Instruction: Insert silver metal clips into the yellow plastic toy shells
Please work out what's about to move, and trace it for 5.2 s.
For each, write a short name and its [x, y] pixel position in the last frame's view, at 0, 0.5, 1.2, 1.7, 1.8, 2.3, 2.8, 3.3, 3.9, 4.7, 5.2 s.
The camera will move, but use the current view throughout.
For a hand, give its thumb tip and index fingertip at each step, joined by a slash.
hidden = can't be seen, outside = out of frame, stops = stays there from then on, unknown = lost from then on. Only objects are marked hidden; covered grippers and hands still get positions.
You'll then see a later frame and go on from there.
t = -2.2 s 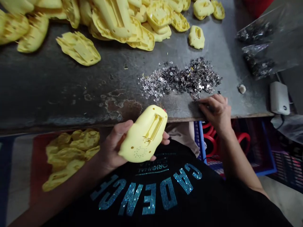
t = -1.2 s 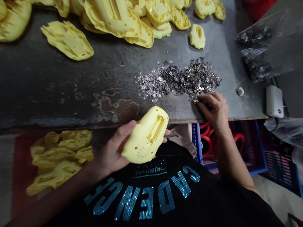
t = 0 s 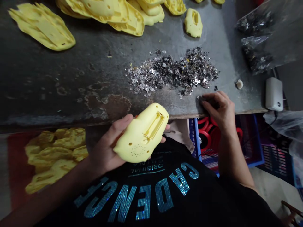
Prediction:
yellow plastic toy shell: [142, 133] [147, 140] [146, 143] [151, 143] [151, 146] [154, 153] [108, 118] [85, 124] [110, 129] [137, 137] [137, 135]
small silver metal clip: [200, 98] [170, 117] [161, 122] hidden hidden hidden hidden hidden hidden hidden hidden
small silver metal clip: hidden hidden hidden hidden hidden hidden hidden [152, 98] [151, 103] [141, 125] [142, 124]
left hand: [127, 114]/[159, 118] [135, 118]/[166, 116] [131, 122]/[163, 116] [138, 143]/[161, 119] [140, 158]/[161, 123] [108, 165]/[146, 136] [101, 148]/[121, 100] [57, 131]/[98, 105] [77, 129]/[121, 111] [111, 131]/[151, 113] [110, 130]/[148, 112]
right hand: [203, 102]/[201, 99] [175, 120]/[170, 121] [169, 126]/[155, 129] [159, 134]/[160, 119] [158, 136]/[160, 121] [154, 136]/[159, 122] [174, 109]/[173, 109] [154, 101]/[151, 103] [150, 106]/[153, 109] [142, 125]/[145, 128] [143, 124]/[147, 128]

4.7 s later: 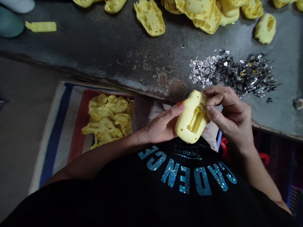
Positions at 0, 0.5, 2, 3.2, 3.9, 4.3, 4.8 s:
yellow plastic toy shell: [192, 117] [193, 115] [192, 117] [196, 126] [195, 130] [203, 124] [192, 108]
small silver metal clip: [204, 107] [203, 107] [202, 107] [203, 120] hidden hidden hidden
left hand: [187, 103]/[205, 102] [186, 102]/[203, 100] [185, 103]/[204, 104] [191, 113]/[211, 112] [200, 136]/[201, 123] [205, 131]/[201, 127] [185, 98]/[198, 92]
right hand: [204, 107]/[206, 111] [203, 108]/[206, 111] [207, 110]/[200, 105] [213, 125]/[203, 124] [201, 128]/[207, 106] [208, 124]/[221, 102] [230, 95]/[227, 95]

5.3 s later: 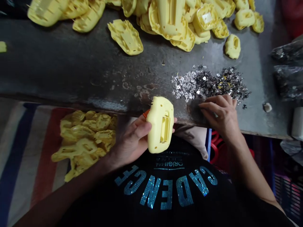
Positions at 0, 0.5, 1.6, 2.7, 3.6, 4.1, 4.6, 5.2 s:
yellow plastic toy shell: [160, 124] [165, 123] [173, 135] [174, 138] [171, 142] hidden hidden hidden
yellow plastic toy shell: [183, 40] [183, 40] [183, 40] [183, 40] [183, 40] [183, 40] [199, 45] [200, 128]
small silver metal clip: [199, 107] [196, 111] [185, 127] [184, 131] hidden hidden hidden hidden
left hand: [151, 120]/[168, 108] [155, 119]/[170, 110] [168, 122]/[184, 121] [167, 127]/[186, 123] [167, 154]/[172, 129] unknown
right hand: [202, 105]/[199, 105] [196, 111]/[195, 111] [188, 129]/[183, 130] [193, 134]/[181, 134] [178, 134]/[179, 115] [181, 57]/[187, 41] [195, 57]/[205, 42] [213, 140]/[194, 132]

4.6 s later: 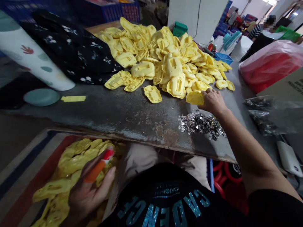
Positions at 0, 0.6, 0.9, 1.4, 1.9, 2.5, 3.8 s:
yellow plastic toy shell: [196, 98] [201, 153] [203, 156] [197, 158] [190, 161] [187, 157] [189, 167]
small silver metal clip: hidden hidden hidden hidden hidden [205, 142] [200, 154]
left hand: [114, 170]/[113, 153] [196, 148]/[190, 142] [195, 156]/[191, 135] [183, 140]/[192, 148] [185, 143]/[198, 157] [183, 144]/[194, 149] [194, 150]/[198, 156]
right hand: [194, 104]/[200, 96] [211, 165]/[197, 160] [212, 166]/[201, 163] [206, 164]/[198, 155] [212, 148]/[209, 146] [208, 142]/[207, 143] [203, 158]/[200, 157]

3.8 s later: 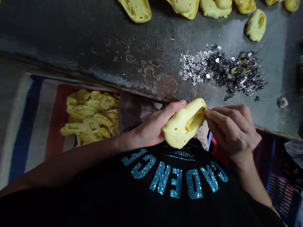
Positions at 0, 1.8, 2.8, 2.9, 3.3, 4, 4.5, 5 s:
yellow plastic toy shell: [185, 124] [155, 100] [174, 110] [177, 112] [180, 119] [182, 120] [185, 122] [187, 123]
small silver metal clip: hidden hidden [204, 99] [205, 101] [192, 114] [191, 115] [194, 121] [195, 120]
left hand: [197, 103]/[200, 112] [153, 117]/[153, 59] [170, 87]/[190, 101] [174, 89]/[194, 103] [177, 94]/[198, 109] [181, 96]/[200, 110] [184, 108]/[197, 106] [189, 114]/[193, 107]
right hand: [207, 116]/[204, 114] [194, 101]/[192, 97] [207, 99]/[206, 100] [206, 103]/[205, 103] [196, 117]/[191, 117] [196, 120]/[187, 119] [193, 123]/[197, 103] [197, 120]/[195, 123]

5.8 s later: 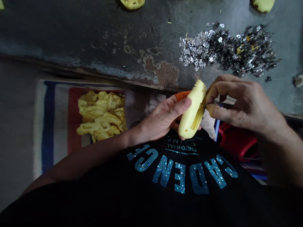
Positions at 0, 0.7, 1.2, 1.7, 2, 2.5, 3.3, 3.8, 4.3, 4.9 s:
yellow plastic toy shell: [193, 110] [190, 109] [195, 110] [194, 112] [197, 111] [193, 115] [194, 116] [198, 115] [196, 108] [158, 76]
small silver metal clip: [205, 105] [209, 97] [208, 102] [207, 107] [208, 109] [209, 113] [204, 112] hidden hidden hidden
left hand: [194, 94]/[205, 93] [190, 91]/[202, 101] [196, 104]/[199, 93] [194, 99]/[202, 97] [197, 113]/[200, 93] [194, 98]/[204, 100] [197, 101]/[205, 103] [196, 116]/[201, 103] [195, 117]/[193, 109] [155, 71]/[165, 61]
right hand: [206, 107]/[208, 108] [211, 98]/[205, 100] [204, 105]/[204, 109] [206, 110]/[209, 112] [198, 112]/[203, 114] [206, 115]/[213, 116] [203, 115]/[208, 116] [200, 116]/[205, 94] [200, 108]/[211, 86] [215, 74]/[213, 74]

